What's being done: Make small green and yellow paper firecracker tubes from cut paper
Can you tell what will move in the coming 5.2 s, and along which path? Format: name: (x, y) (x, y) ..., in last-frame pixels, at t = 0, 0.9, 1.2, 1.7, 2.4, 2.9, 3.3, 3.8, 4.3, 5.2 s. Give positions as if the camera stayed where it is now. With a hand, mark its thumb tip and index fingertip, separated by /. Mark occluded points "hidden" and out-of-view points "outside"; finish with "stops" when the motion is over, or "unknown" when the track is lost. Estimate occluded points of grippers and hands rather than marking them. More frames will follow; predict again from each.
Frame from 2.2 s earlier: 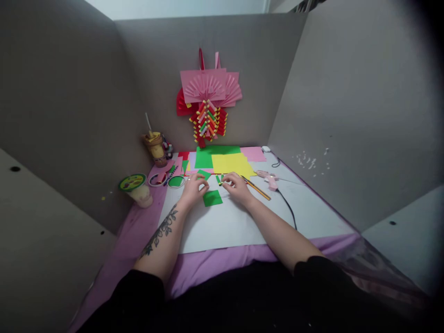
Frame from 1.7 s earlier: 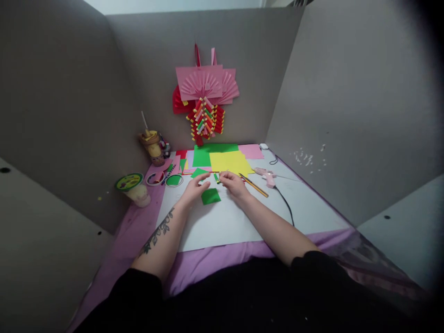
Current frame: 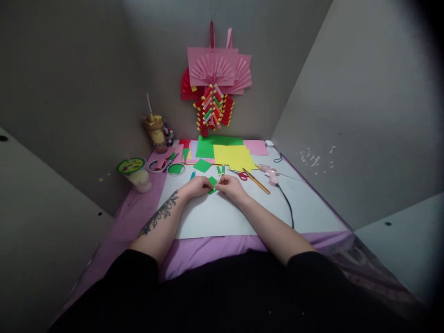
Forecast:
right hand: (215, 186)/(219, 186) (212, 190)/(214, 190) (212, 190)/(214, 190) (213, 191)/(214, 191) (214, 191)/(215, 191) (214, 189)/(215, 191) (220, 180)/(218, 183) (221, 183)/(221, 184) (221, 184)/(221, 186) (222, 182)/(225, 172)

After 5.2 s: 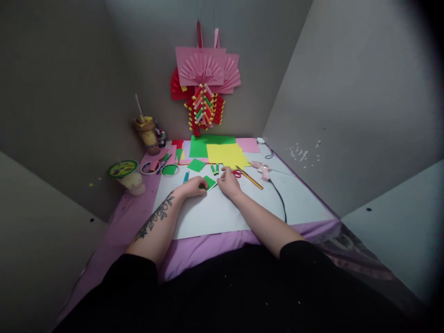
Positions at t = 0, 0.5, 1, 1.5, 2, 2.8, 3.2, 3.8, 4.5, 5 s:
thin white tape roll: (170, 170) (170, 170) (170, 170) (170, 170) (170, 171) (184, 160) (202, 169) (209, 173) stops
white tape strip: (212, 187) (211, 187) (210, 178) (211, 172) hidden hidden hidden hidden hidden hidden
left hand: (204, 191)/(207, 190) (203, 192)/(206, 188) (203, 192)/(208, 184) (198, 174)/(198, 172) (169, 176)/(173, 174) (183, 163)/(184, 166) (202, 173)/(200, 175) (206, 177)/(205, 179) (208, 179)/(206, 181) (209, 181)/(208, 182)
right hand: (217, 180)/(219, 171) (217, 181)/(222, 174) (211, 183)/(214, 176) (210, 177)/(213, 170) (213, 182)/(212, 176) (210, 191)/(203, 188) (216, 174)/(211, 166) (216, 173)/(213, 172) (217, 173)/(215, 174) (218, 173)/(216, 175)

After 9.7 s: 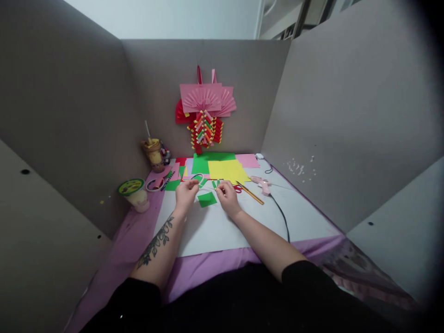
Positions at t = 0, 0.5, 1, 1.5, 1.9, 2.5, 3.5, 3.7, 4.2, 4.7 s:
thin white tape roll: (196, 179) (180, 190) stops
white tape strip: (208, 190) (223, 181) (214, 192) (211, 187) (212, 183) (217, 190) (215, 193) (215, 192) (210, 200) (210, 201)
left hand: (198, 186)/(199, 183) (183, 187)/(184, 185) (205, 193)/(209, 195) (205, 190)/(206, 193) (204, 191)/(211, 187) (202, 200)/(209, 200) (206, 204)/(211, 204) (205, 202)/(211, 203) (204, 206)/(209, 205) (204, 208)/(208, 206)
right hand: (219, 189)/(218, 191) (227, 184)/(227, 187) (224, 191)/(224, 193) (217, 190)/(218, 183) unknown

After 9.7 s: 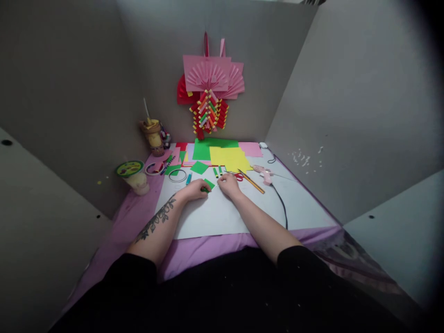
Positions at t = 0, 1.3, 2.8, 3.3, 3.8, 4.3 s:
green paper square: (208, 185) (208, 171) (198, 171) (201, 164) (209, 167) (207, 164)
white tape strip: (212, 188) (205, 164) (196, 165) (198, 157) (206, 160) (205, 158)
left hand: (205, 194)/(211, 192) (206, 175)/(195, 165) (201, 178)/(197, 170) (206, 170)/(202, 169) (214, 174)/(210, 171) (214, 173)/(208, 171)
right hand: (220, 181)/(218, 182) (216, 172)/(220, 175) (243, 181)/(240, 178) (240, 180)/(240, 180) (239, 182)/(237, 183) (223, 190)/(225, 191)

